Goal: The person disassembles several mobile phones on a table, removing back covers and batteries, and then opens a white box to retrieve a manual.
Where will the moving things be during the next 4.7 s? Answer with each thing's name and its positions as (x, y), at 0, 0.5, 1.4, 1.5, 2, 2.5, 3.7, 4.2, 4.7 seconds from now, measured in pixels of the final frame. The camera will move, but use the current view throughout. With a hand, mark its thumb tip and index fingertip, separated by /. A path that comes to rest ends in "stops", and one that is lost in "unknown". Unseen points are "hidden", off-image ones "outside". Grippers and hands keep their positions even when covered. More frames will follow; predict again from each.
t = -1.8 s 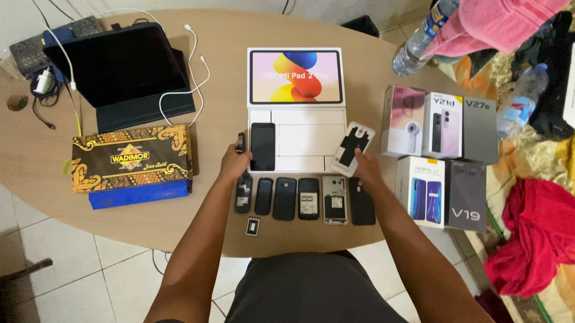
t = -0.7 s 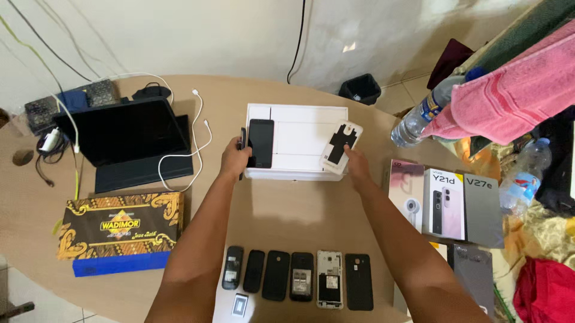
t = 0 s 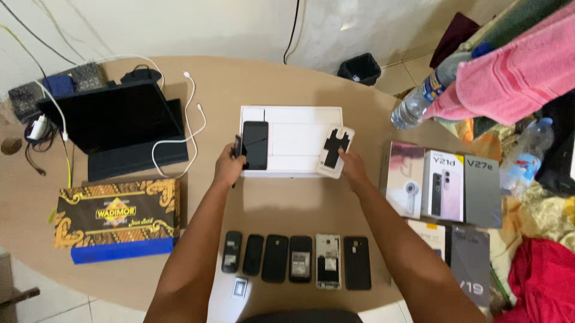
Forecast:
white phone back cover: (335, 151) (331, 198) (344, 202) (341, 200) (343, 204) (343, 204) (341, 203) (354, 249) (354, 249)
black ASUS phone: (237, 153) (303, 232) (296, 236) (295, 228) (241, 188) (237, 180) (287, 247) (302, 290) (285, 301)
black ASUS battery: hidden hidden hidden hidden hidden hidden hidden (300, 280) (276, 295)
left hand: (243, 156)/(235, 143) (303, 254)/(312, 223) (306, 248)/(301, 222) (306, 237)/(294, 209) (256, 190)/(236, 173) (241, 175)/(240, 167) (295, 250)/(293, 223) (268, 264)/(325, 248) (274, 314)/(252, 257)
right hand: (341, 148)/(338, 149) (332, 206)/(328, 204) (352, 200)/(359, 189) (349, 198)/(355, 187) (345, 197)/(355, 173) (331, 178)/(334, 149) (342, 221)/(345, 197) (341, 292)/(336, 269) outside/(311, 306)

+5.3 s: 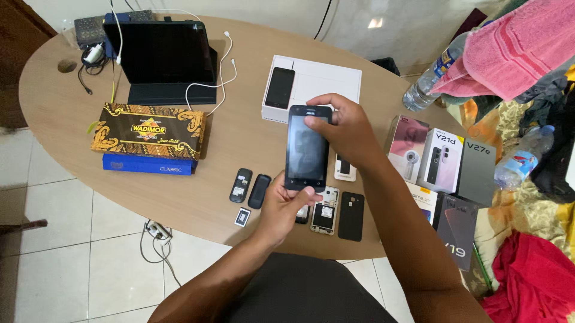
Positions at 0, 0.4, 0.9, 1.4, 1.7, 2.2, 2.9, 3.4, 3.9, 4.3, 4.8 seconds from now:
black ASUS phone: (307, 148) (301, 144) (289, 141) (306, 140) (298, 142) (307, 151) (306, 182) (276, 191) (294, 217) (301, 211) (308, 220)
black ASUS battery: (278, 151) (276, 146) (275, 139) (306, 153) (298, 155) (306, 163) (303, 189) (276, 182) (296, 208) (304, 204) (310, 215)
left hand: (311, 188)/(310, 176) (303, 183)/(303, 172) (259, 145)/(256, 132) (301, 183)/(312, 175) (294, 182)/(306, 177) (299, 188)/(306, 183) (325, 217)/(277, 181) (250, 175)/(293, 167) (273, 199)/(307, 199) (284, 196)/(309, 195) (292, 205)/(314, 206)
right hand: (308, 121)/(308, 106) (300, 119)/(302, 104) (317, 146)/(315, 127) (328, 116)/(314, 102) (319, 117)/(306, 103) (323, 135)/(316, 111) (328, 166)/(317, 159) (301, 235)/(306, 222) (289, 228)/(302, 203) (298, 223)/(308, 196) (307, 241)/(312, 202)

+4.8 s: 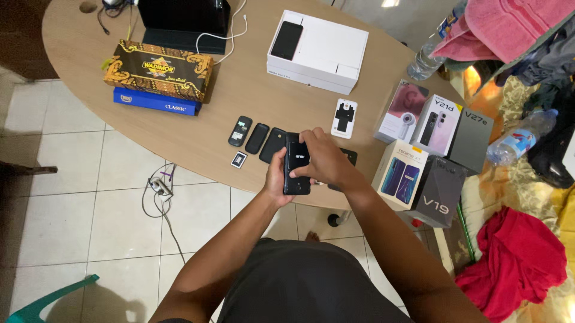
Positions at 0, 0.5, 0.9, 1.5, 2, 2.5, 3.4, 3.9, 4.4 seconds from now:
black ASUS phone: (297, 163) (297, 157) (289, 146) (278, 145) (281, 140) (302, 162) (286, 136) stops
black ASUS battery: (299, 156) (302, 147) (311, 150) (313, 160) (325, 167) (338, 144) (343, 153) (338, 156) (340, 159)
left hand: (283, 147)/(304, 151) (282, 140)/(306, 143) (275, 129)/(299, 133) (268, 126)/(294, 131) (274, 136)/(263, 127) (288, 173)/(297, 160) (283, 164)/(282, 137) stops
right hand: (294, 178)/(301, 142) (296, 157)/(307, 135) (308, 156)/(307, 146) (327, 166)/(324, 163) (326, 168)/(324, 163) (339, 146)/(339, 143) (348, 150)/(333, 137) (360, 137)/(329, 143) (344, 145)/(340, 141)

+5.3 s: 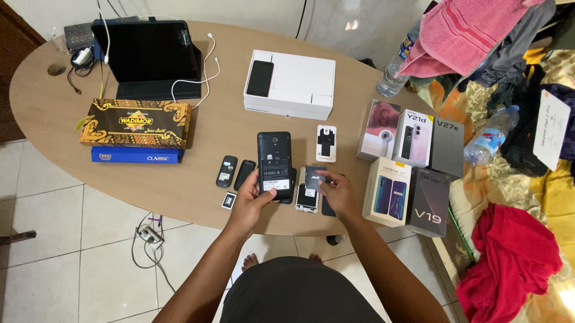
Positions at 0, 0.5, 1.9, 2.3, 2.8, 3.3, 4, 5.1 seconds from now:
black ASUS phone: (275, 166) (269, 150) (271, 148) (280, 150) (283, 161) (293, 172) (296, 166) (315, 177)
black ASUS battery: (315, 178) (308, 143) stops
left hand: (274, 190)/(273, 168) (270, 174)/(268, 155) (270, 174)/(269, 156) (279, 177)/(279, 158) (282, 189)/(281, 165) (289, 202)/(289, 176) (301, 201)/(294, 169) (307, 197)/(304, 181)
right hand: (318, 182)/(316, 172) (309, 150)/(308, 139) (316, 194)/(321, 196) (322, 266)/(326, 267) (327, 228)/(329, 229) (299, 222)/(316, 161) (305, 191)/(315, 150) (322, 186)/(331, 155)

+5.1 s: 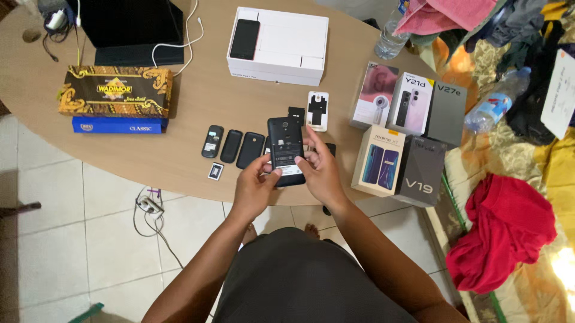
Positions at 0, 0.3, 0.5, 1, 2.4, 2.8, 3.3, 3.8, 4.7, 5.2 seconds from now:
white phone back cover: (317, 110) (317, 110) (317, 110) (317, 110) (317, 110) (320, 103) (318, 93) (320, 115) stops
black ASUS phone: (287, 151) (290, 157) (292, 154) (263, 107) (275, 107) (275, 107) (275, 107) (275, 107) (275, 107) (273, 113)
left hand: (280, 171)/(278, 155) (283, 174)/(280, 160) (283, 173)/(280, 158) (255, 121)/(254, 112) (296, 132)/(300, 119) (315, 132)/(327, 126) (296, 131)/(304, 113) (298, 128)/(305, 113) (279, 126)/(274, 104) (235, 94)/(229, 79)
right hand: (296, 160)/(307, 127) (303, 168)/(305, 140) (303, 160)/(307, 139) (289, 132)/(291, 119) (318, 101)/(315, 107) (308, 158)/(307, 151) (321, 106)/(323, 92) (323, 139)/(318, 126) (322, 142)/(319, 120) (271, 100)/(278, 85)

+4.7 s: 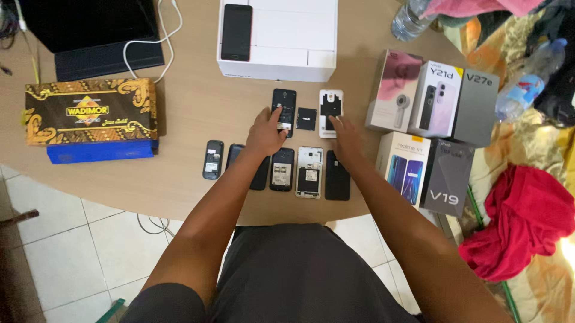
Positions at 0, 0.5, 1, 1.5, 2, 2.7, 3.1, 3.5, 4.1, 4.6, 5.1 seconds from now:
red smartphone with black screen: (237, 32) (237, 32) (240, 46) (235, 40) (243, 125) (354, 217) (346, 237) (304, 215) (260, 167) (256, 116) (249, 117)
left hand: (288, 130)/(280, 103) (234, 100)/(224, 80) (240, 97)/(232, 69) (232, 80)/(220, 55) (245, 168)/(235, 127) (352, 264)/(364, 247) (362, 285)/(361, 271) (290, 237)/(278, 216) (250, 179)/(250, 166) (250, 126)/(249, 117) (247, 133)/(244, 114)
right hand: (337, 143)/(333, 118) (278, 104)/(284, 83) (245, 67)/(263, 50) (254, 63)/(253, 54) (277, 159)/(275, 123) (379, 163)/(322, 165) (364, 180)/(313, 184) (313, 189)/(301, 176) (271, 166)/(274, 147) (260, 144)/(262, 124) (261, 147)/(255, 133)

